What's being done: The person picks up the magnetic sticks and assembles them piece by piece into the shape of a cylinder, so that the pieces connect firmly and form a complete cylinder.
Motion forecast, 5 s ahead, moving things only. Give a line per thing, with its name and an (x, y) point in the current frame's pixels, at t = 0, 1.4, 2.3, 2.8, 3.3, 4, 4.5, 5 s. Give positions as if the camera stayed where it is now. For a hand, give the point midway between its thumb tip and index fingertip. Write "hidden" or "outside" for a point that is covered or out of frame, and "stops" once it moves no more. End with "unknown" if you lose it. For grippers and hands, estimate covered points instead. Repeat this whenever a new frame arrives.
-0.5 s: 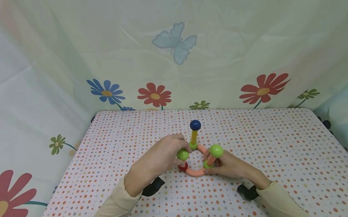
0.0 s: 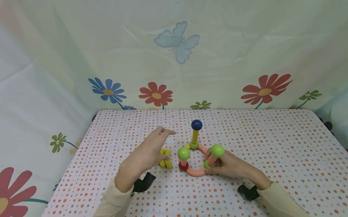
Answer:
green magnetic ball: (184, 154) (184, 154) (183, 154) (184, 149) (183, 149) (184, 149) (190, 132) (198, 129)
yellow curved magnetic stick: (168, 162) (181, 131) (186, 129) (180, 136) (184, 133) (185, 133) (205, 127) (215, 135)
left hand: (182, 147) (190, 132) (192, 130) (191, 130) (179, 142) (197, 163) (197, 149) (203, 145)
right hand: (213, 168) (201, 128) (190, 158) (189, 153) (224, 123) (200, 146) (214, 152) (219, 162)

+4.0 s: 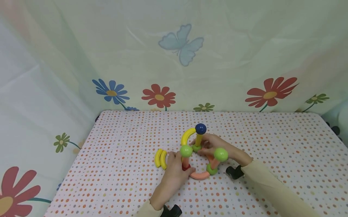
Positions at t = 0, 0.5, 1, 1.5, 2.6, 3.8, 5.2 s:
green magnetic ball: (186, 151) (193, 135) (201, 131) stops
yellow curved magnetic stick: (187, 135) (208, 130) (218, 138) stops
yellow curved magnetic stick: (163, 159) (163, 159) (163, 159) (163, 159) (176, 148) (183, 137) (186, 136)
left hand: (199, 166) (200, 152) (205, 148) (186, 145) (185, 147) (194, 132) (194, 160)
right hand: (203, 148) (217, 155) (222, 166) (223, 132) (206, 133) (198, 144) (222, 134)

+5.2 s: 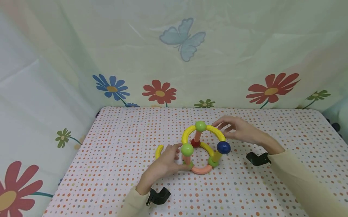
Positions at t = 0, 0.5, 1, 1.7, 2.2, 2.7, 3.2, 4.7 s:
green magnetic ball: (201, 126) (201, 127) (220, 137) (221, 148) (221, 148) (221, 148) (221, 148) hidden
yellow curved magnetic stick: (217, 132) (217, 132) (218, 154) (207, 160) stops
yellow curved magnetic stick: (187, 133) (187, 133) (206, 126) (215, 130) stops
yellow curved magnetic stick: (158, 152) (158, 152) (158, 152) (158, 152) (159, 152) (170, 139) (187, 130) (188, 132)
left hand: (194, 156) (199, 161) (199, 147) (196, 139) (169, 150) (180, 137) (198, 129) (197, 131)
right hand: (222, 130) (203, 144) unknown

